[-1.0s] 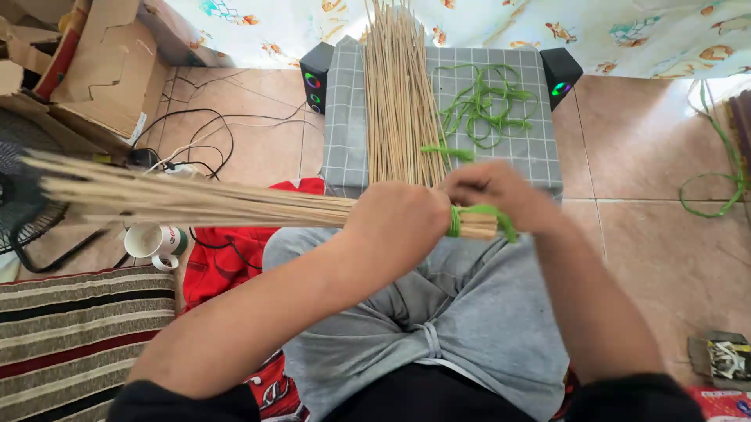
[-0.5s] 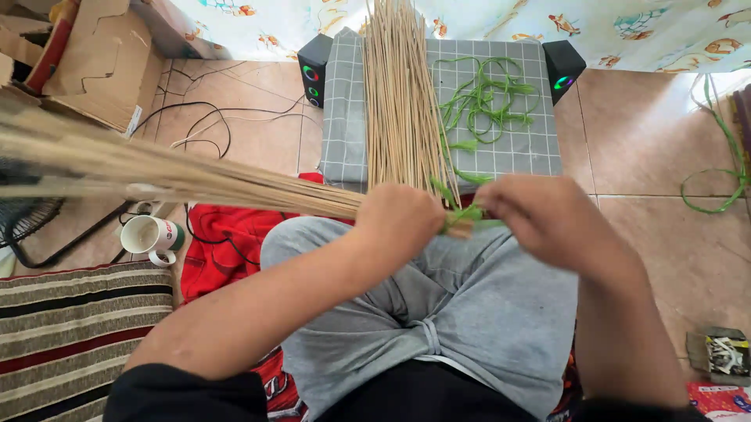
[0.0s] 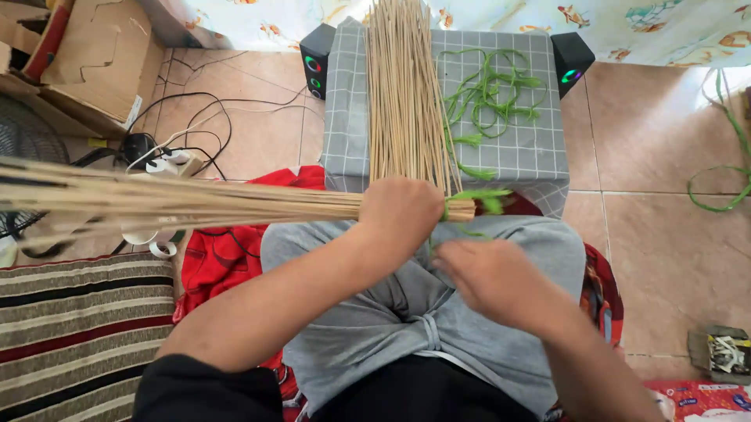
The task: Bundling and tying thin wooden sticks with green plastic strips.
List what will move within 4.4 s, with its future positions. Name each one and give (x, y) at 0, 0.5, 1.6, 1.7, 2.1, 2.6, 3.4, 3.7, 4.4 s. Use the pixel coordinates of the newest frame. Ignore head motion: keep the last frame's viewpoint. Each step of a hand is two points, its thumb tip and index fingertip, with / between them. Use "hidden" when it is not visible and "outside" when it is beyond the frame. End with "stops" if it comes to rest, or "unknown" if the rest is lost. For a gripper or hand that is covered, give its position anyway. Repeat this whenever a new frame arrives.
small bundle of thin wooden sticks: (241, 203) (253, 214) (295, 190) (283, 196) (276, 200) (403, 234) (403, 200) (400, 205) (396, 205)
green plastic strip: (453, 210) (454, 213) (473, 234) (452, 203) (442, 188) (463, 143) (441, 115) (438, 119) (449, 121)
left hand: (414, 194)/(415, 209) (415, 198)/(412, 216) (439, 211)/(435, 218) (422, 187)/(418, 196) (409, 186)/(413, 168) (468, 154)/(457, 180) (429, 96)/(434, 102) (437, 105)/(440, 105) (440, 96)/(437, 105)
right hand: (446, 267)/(440, 264) (443, 262)/(439, 261) (454, 186)/(452, 199) (444, 214)/(439, 218) (448, 203)/(446, 217) (494, 139)/(473, 160) (463, 106)/(448, 108) (445, 126)/(440, 105) (440, 121)/(435, 119)

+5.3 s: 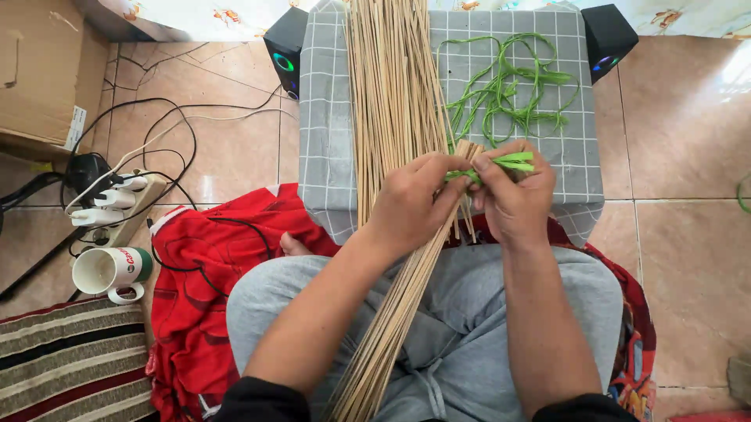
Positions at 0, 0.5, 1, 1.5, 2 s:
green plastic strip: (472, 175) (461, 167) (461, 169) (449, 173) (440, 172)
left hand: (460, 173)/(467, 161) (448, 179)/(457, 178) (446, 168)/(456, 175) (437, 152)/(446, 149) (402, 138)/(405, 107)
right hand: (481, 158)/(489, 161) (473, 175)/(500, 134) (452, 174)/(461, 158) (483, 174)/(481, 201) (480, 184)/(479, 192)

